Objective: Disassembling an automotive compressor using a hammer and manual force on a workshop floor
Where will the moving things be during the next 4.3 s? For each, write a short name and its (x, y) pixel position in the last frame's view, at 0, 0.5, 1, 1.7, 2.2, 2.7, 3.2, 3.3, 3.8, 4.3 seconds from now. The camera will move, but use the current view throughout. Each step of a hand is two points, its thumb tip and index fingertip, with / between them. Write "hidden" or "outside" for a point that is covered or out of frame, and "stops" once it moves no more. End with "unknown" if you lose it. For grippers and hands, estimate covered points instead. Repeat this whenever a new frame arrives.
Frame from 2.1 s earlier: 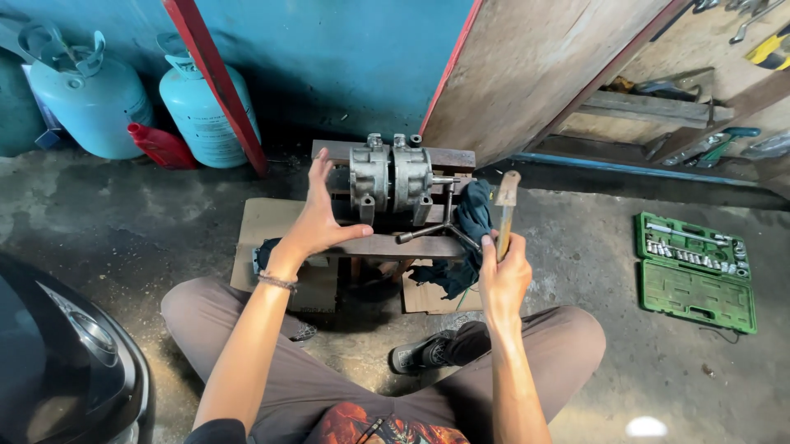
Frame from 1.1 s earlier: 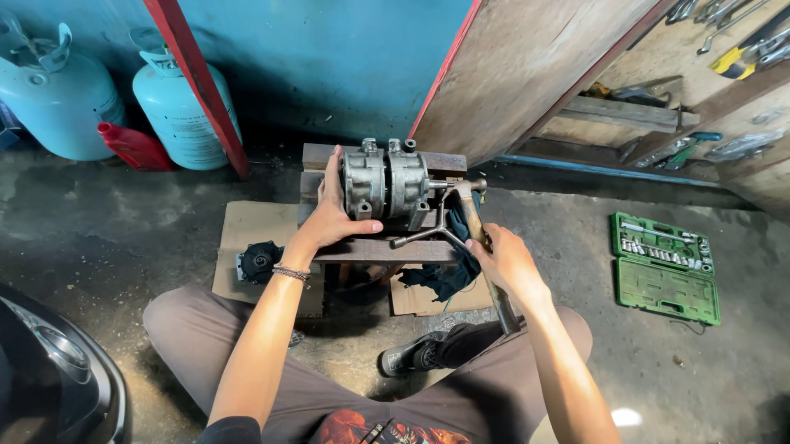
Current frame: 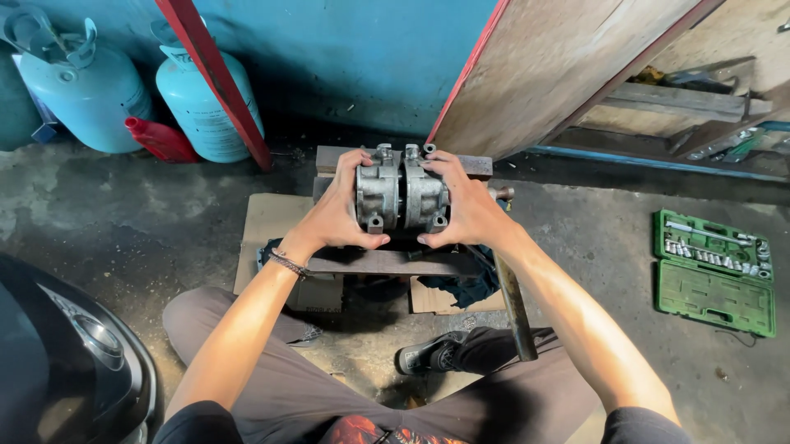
claw hammer with wooden handle: (509, 271) (509, 271) (509, 271) (503, 237) (565, 177) (489, 148) (485, 161) (484, 154) (481, 163) (475, 144)
left hand: (388, 244)/(370, 164) (389, 244)/(371, 164) (390, 242)/(371, 164) (391, 235)/(367, 149) stops
right hand: (419, 242)/(422, 163) (419, 239)/(422, 167) (421, 241)/(423, 164) (493, 248)/(508, 243) (524, 169)/(523, 153) (445, 140)/(459, 142) (444, 147)/(454, 154) (439, 140)/(447, 143) (443, 156)/(449, 156) (440, 140)/(444, 141)

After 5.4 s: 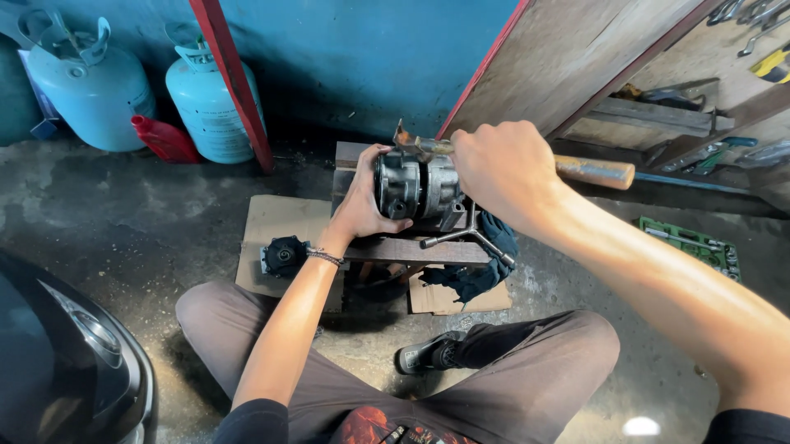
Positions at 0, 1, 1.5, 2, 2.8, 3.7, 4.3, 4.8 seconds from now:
claw hammer with wooden handle: (509, 159) (511, 156) (497, 141) (508, 146) (473, 210) (475, 190) (477, 197) (477, 198)
left hand: (412, 228)/(390, 150) (411, 227)/(389, 150) (412, 224)/(389, 148) (412, 224)/(388, 149) (408, 223)/(385, 143) (414, 172)/(377, 171) (410, 199)/(379, 167) (404, 212)/(384, 140)
right hand: (469, 153)/(478, 156) (474, 145)/(482, 149) (461, 135)/(468, 133) (471, 143)/(479, 138) (444, 214)/(463, 211) (447, 189)/(460, 188) (450, 192)/(461, 192) (444, 200)/(463, 192)

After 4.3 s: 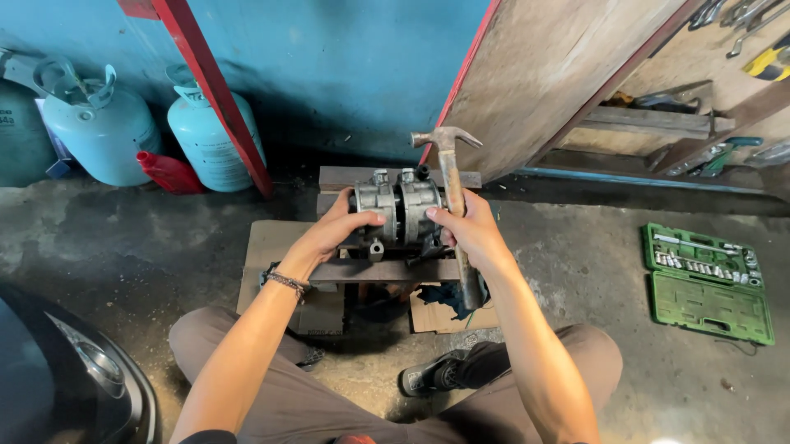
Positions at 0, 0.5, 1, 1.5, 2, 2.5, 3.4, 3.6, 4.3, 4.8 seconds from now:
metal automotive compressor: (396, 212) (396, 196) (406, 200) (400, 196) (398, 200) (398, 199) (398, 196) (400, 196) (406, 189) (405, 186)
claw hammer with wooden handle: (457, 212) (457, 213) (457, 219) (475, 215) (482, 180) (478, 183) (475, 186) (477, 171) (509, 225) (492, 236)
left hand: (388, 219)/(360, 189) (384, 232)/(359, 163) (379, 242)/(373, 173) (392, 235)/(368, 174) (394, 229)/(367, 176) (395, 230)/(368, 175) (395, 228)/(369, 175) (395, 227)/(369, 173) (397, 218)/(373, 166) (396, 216)/(372, 163)
right hand: (430, 209)/(442, 208) (424, 217)/(443, 209) (431, 231)/(442, 212) (445, 209)/(458, 207) (445, 173)/(451, 171) (445, 182)/(444, 166) (451, 185)/(440, 166) (448, 169)/(443, 159) (503, 221)/(510, 207) (480, 230)/(492, 210)

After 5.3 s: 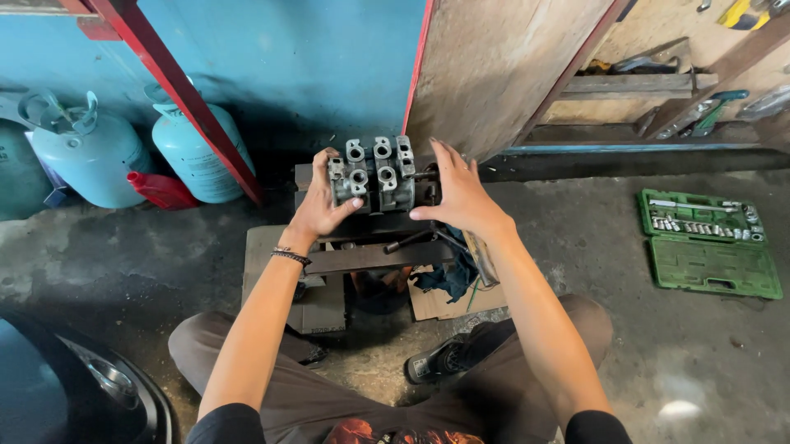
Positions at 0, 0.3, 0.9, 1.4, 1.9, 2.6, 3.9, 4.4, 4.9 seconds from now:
metal automotive compressor: (372, 175) (374, 175) (373, 176) (374, 175) (374, 178) (368, 177) (379, 179) (376, 189) (362, 191)
left hand: (364, 204)/(339, 157) (362, 206)/(339, 157) (360, 202)/(339, 156) (359, 198)/(340, 153) (359, 217)/(337, 153) (347, 215)/(325, 148) (357, 197)/(341, 158) (345, 206)/(353, 192) (312, 201)/(348, 188)
right hand: (411, 216)/(433, 140) (397, 215)/(396, 143) (401, 218)/(397, 150) (402, 214)/(399, 148) (405, 219)/(400, 148) (403, 218)/(398, 145) (416, 216)/(419, 130) (399, 224)/(408, 137) (355, 221)/(369, 137)

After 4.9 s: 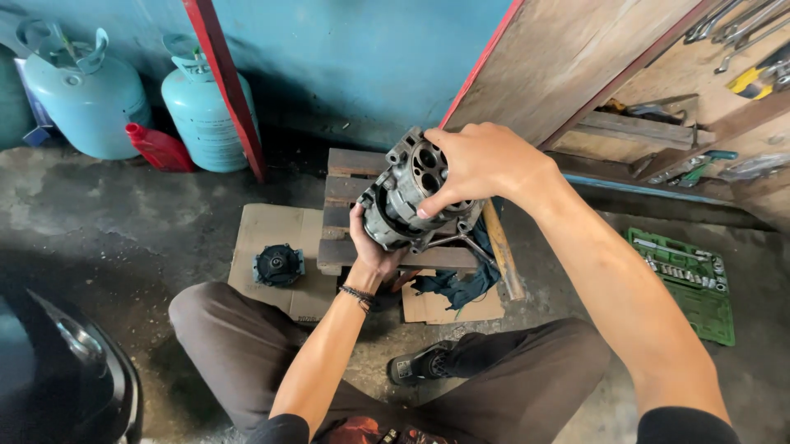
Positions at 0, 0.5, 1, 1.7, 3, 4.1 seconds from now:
metal automotive compressor: (413, 195) (415, 196) (420, 202) (410, 217) (419, 209) (432, 202)
left hand: (356, 196)/(389, 187) (359, 193)/(395, 188) (360, 197)/(395, 193) (363, 205)/(394, 197) (367, 199)/(401, 196) (436, 170)/(389, 176)
right hand: (419, 227)/(433, 143) (412, 227)/(430, 148) (426, 225)/(441, 154) (421, 280)/(439, 174) (417, 253)/(459, 173) (457, 212)/(449, 195)

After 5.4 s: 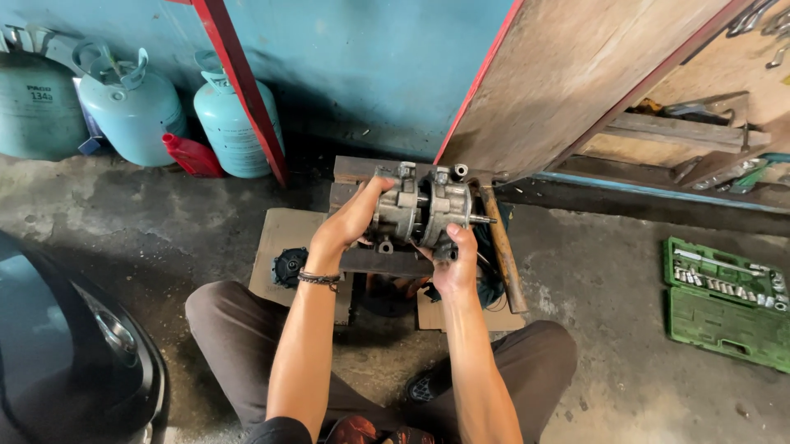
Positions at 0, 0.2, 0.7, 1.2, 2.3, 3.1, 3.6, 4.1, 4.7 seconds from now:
metal automotive compressor: (423, 210) (423, 213) (436, 203) (434, 213) (431, 223) (407, 239) (417, 220) (423, 200) (417, 176)
left hand: (397, 170)/(370, 176) (400, 172)/(369, 177) (425, 213)/(382, 178) (454, 247)/(406, 200) (396, 228)/(392, 198) (353, 264)/(372, 231) (357, 242)/(378, 209) (357, 206)/(380, 182) (354, 193)/(377, 170)
right hand: (451, 224)/(452, 203) (453, 228)/(447, 208) (477, 229)/(460, 207) (497, 232)/(460, 203) (462, 250)/(462, 212) (407, 276)/(487, 261) (397, 261)/(428, 265) (411, 233)/(427, 235) (409, 221)/(422, 202)

